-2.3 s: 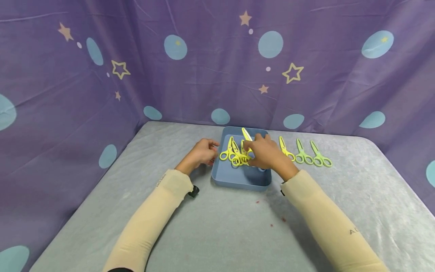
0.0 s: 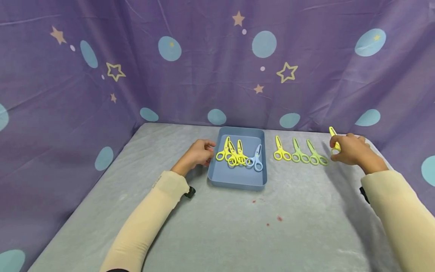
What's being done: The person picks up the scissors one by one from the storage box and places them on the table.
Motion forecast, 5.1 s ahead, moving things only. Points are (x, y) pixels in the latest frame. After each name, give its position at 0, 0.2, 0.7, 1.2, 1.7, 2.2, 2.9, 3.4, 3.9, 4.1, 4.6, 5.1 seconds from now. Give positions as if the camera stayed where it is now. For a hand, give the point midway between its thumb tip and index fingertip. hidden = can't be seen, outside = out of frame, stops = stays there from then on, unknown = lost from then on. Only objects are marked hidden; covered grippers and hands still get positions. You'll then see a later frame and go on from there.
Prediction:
yellow scissors: (336, 141) (337, 144) (332, 152) (329, 153) (329, 153) (329, 155) stops
right hand: (327, 154) (329, 157) (327, 162) (324, 164) (324, 164) (319, 152) (276, 143) (251, 144) (232, 150) (227, 152) (222, 160) (223, 163)

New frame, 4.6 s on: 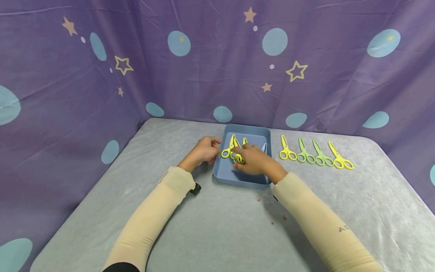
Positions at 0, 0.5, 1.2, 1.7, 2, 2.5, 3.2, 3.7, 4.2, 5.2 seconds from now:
yellow scissors: (238, 151) (237, 151) (237, 150) (237, 148) (237, 148) (241, 147) (252, 145) (272, 146) (289, 153) (293, 172)
right hand: (227, 158) (228, 161) (227, 162) (227, 162) (228, 162) (233, 162) (243, 161) (260, 162) (275, 168) (279, 186)

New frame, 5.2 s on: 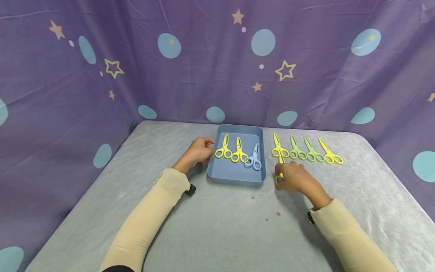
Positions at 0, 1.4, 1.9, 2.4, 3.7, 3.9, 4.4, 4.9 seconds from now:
yellow scissors: (281, 168) (284, 176) stops
yellow scissors: (239, 152) (239, 152) (239, 152) (237, 150) (234, 148) (236, 147) (238, 141) (249, 138)
right hand: (272, 183) (250, 150) (232, 150) (226, 156) (227, 160) (227, 159) (228, 153) (239, 153)

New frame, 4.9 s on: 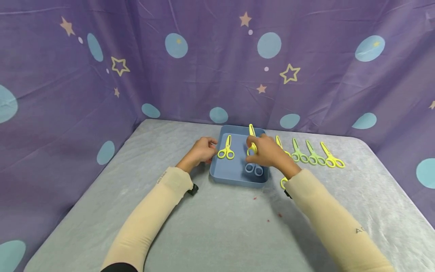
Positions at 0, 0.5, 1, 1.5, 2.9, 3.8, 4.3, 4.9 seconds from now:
yellow scissors: (253, 140) (271, 140) (292, 147) (306, 161) (307, 175) (306, 180) stops
right hand: (243, 153) (261, 154) (280, 161) (294, 174) (295, 188) (283, 168) (256, 156) (226, 149)

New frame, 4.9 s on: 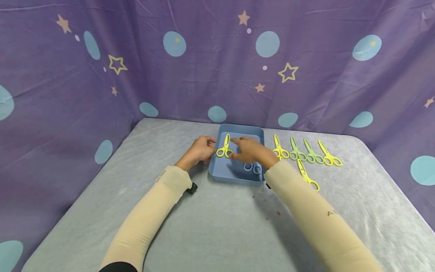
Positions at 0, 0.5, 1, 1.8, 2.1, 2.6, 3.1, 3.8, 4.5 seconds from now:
yellow scissors: (226, 148) (226, 147) (228, 151) (230, 151) (229, 151) (229, 151) (230, 148) (241, 144) (274, 146)
right hand: (225, 148) (218, 153) (222, 162) (216, 163) (218, 163) (218, 165) (219, 161) (231, 158) (263, 162)

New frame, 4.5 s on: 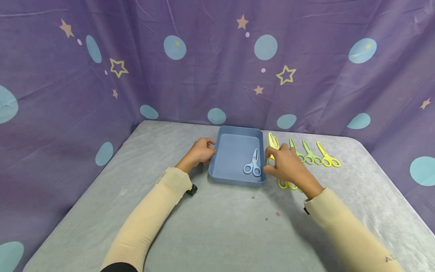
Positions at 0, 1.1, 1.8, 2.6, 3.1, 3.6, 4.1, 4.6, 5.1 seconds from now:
yellow scissors: (273, 147) (317, 162) (333, 177) (339, 183) (342, 187) stops
light blue scissors: (254, 164) (254, 164) (254, 164) (254, 164) (254, 164) (254, 164) (254, 164) (250, 154) (240, 152)
right hand: (262, 162) (305, 175) (323, 189) (330, 195) (307, 169) (265, 152) (232, 163) (226, 168) (224, 162)

